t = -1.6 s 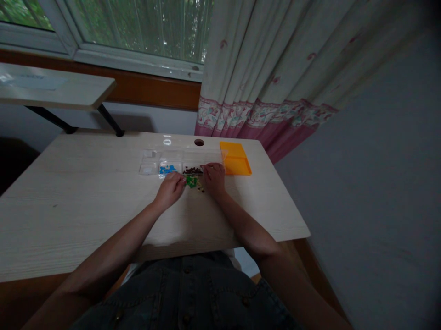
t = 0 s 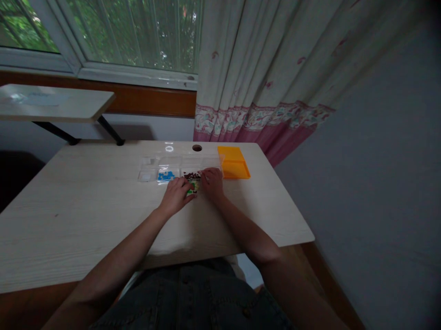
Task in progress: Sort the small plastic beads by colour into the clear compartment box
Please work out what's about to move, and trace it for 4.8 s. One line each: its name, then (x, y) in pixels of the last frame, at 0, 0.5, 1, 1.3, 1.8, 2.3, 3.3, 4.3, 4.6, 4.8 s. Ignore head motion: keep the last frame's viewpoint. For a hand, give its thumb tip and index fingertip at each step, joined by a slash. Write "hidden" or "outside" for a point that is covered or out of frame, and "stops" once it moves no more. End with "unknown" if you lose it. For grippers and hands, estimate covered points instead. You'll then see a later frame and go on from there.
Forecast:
left hand: (195, 196)/(193, 190) (195, 194)/(192, 190) (196, 193)/(193, 190) (194, 189)/(192, 190) (183, 180)/(183, 186) (184, 181)/(183, 189) (185, 182)/(186, 187) (197, 197)/(197, 194) (196, 194)/(196, 194) (194, 190)/(194, 190)
right hand: (201, 174)/(199, 174) (201, 174)/(199, 174) (201, 174)/(199, 173) (202, 174)/(199, 173) (188, 188)/(185, 182) (188, 188)/(185, 186) (203, 172)/(200, 170) (201, 173)/(198, 173) stops

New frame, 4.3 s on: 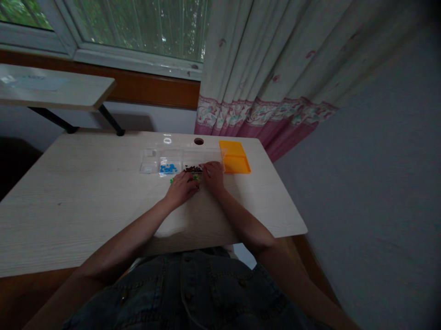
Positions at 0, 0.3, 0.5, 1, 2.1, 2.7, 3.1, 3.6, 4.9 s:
left hand: (197, 190)/(197, 186) (197, 187)/(197, 187) (195, 183)/(195, 183) (188, 175)/(189, 179) (187, 175)/(186, 179) (179, 169)/(178, 173) (180, 170)/(180, 175) (193, 185)/(192, 180) (191, 185)/(190, 181)
right hand: (202, 167)/(200, 166) (202, 167)/(199, 167) (202, 167)/(199, 167) (191, 180)/(187, 174) (191, 179)/(187, 176) (202, 168)/(200, 167) stops

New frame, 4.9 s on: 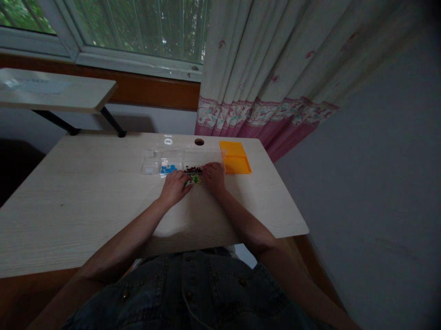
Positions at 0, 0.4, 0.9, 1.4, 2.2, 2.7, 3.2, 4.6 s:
pile of green and yellow beads: (194, 181) (195, 179) (195, 179) (191, 179) (185, 180) stops
left hand: (192, 185)/(191, 181) (192, 185)/(190, 182) (191, 182)/(189, 183) (188, 176)/(187, 179) (178, 169)/(179, 175) (172, 166)/(174, 171) (174, 179)/(174, 178) (177, 183)/(177, 181)
right hand: (202, 168)/(201, 169) (202, 169)/(200, 169) (202, 169)/(200, 169) (191, 181)/(189, 179) (200, 171)/(198, 171) (204, 168)/(201, 168) (204, 167)/(202, 168) (198, 180)/(196, 178)

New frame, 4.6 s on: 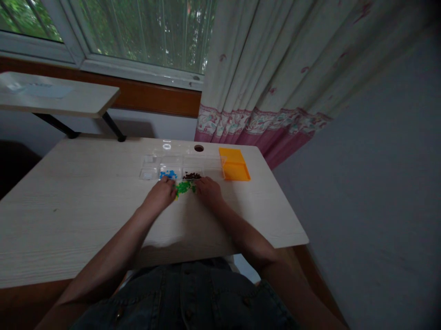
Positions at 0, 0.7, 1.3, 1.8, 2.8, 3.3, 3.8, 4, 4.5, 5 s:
left hand: (176, 189)/(176, 187) (173, 187)/(177, 185) (176, 189)/(185, 184) (176, 200)/(179, 184) (176, 194)/(179, 184) (172, 199)/(175, 188) (174, 194)/(174, 191) (178, 194)/(176, 192) (184, 196)/(186, 192) (187, 193)/(189, 190)
right hand: (197, 186)/(195, 184) (196, 187)/(192, 184) (192, 188)/(188, 183) (192, 188)/(187, 182) (192, 189)/(185, 183) (199, 188)/(191, 184) (197, 195)/(192, 187) (200, 195)/(198, 189) (199, 191)/(197, 191) (198, 189)/(196, 187)

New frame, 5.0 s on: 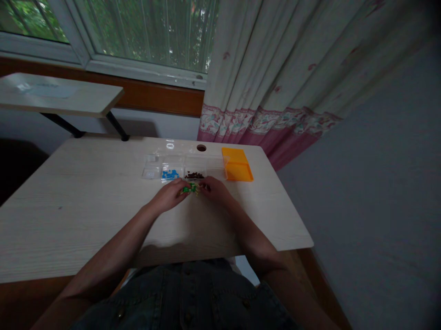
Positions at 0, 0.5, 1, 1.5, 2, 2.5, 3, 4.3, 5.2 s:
left hand: (189, 193)/(191, 190) (192, 185)/(189, 195) (181, 175)/(182, 178) (171, 173)/(169, 182) (187, 186)/(185, 191) (187, 188)/(182, 191) (185, 188)/(183, 188) (185, 188)/(185, 188) (185, 187)/(186, 186)
right hand: (200, 189)/(198, 187) (194, 188)/(192, 187) (203, 181)/(198, 177) (198, 190)/(195, 188) (194, 191)/(194, 189) (194, 191)/(194, 189) (194, 191)/(193, 189) (202, 184)/(200, 183) (210, 173)/(208, 173)

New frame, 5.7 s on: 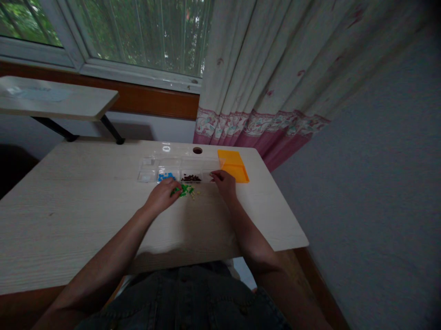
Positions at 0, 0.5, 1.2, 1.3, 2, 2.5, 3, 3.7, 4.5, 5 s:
right hand: (212, 173)/(210, 174) (214, 174)/(215, 176) (209, 175)/(210, 176) (202, 180)/(202, 181) (187, 198)/(187, 195) (186, 196)/(186, 196) (184, 197)/(184, 196) (187, 193)/(187, 191) (189, 187)/(188, 190) (207, 174)/(209, 178)

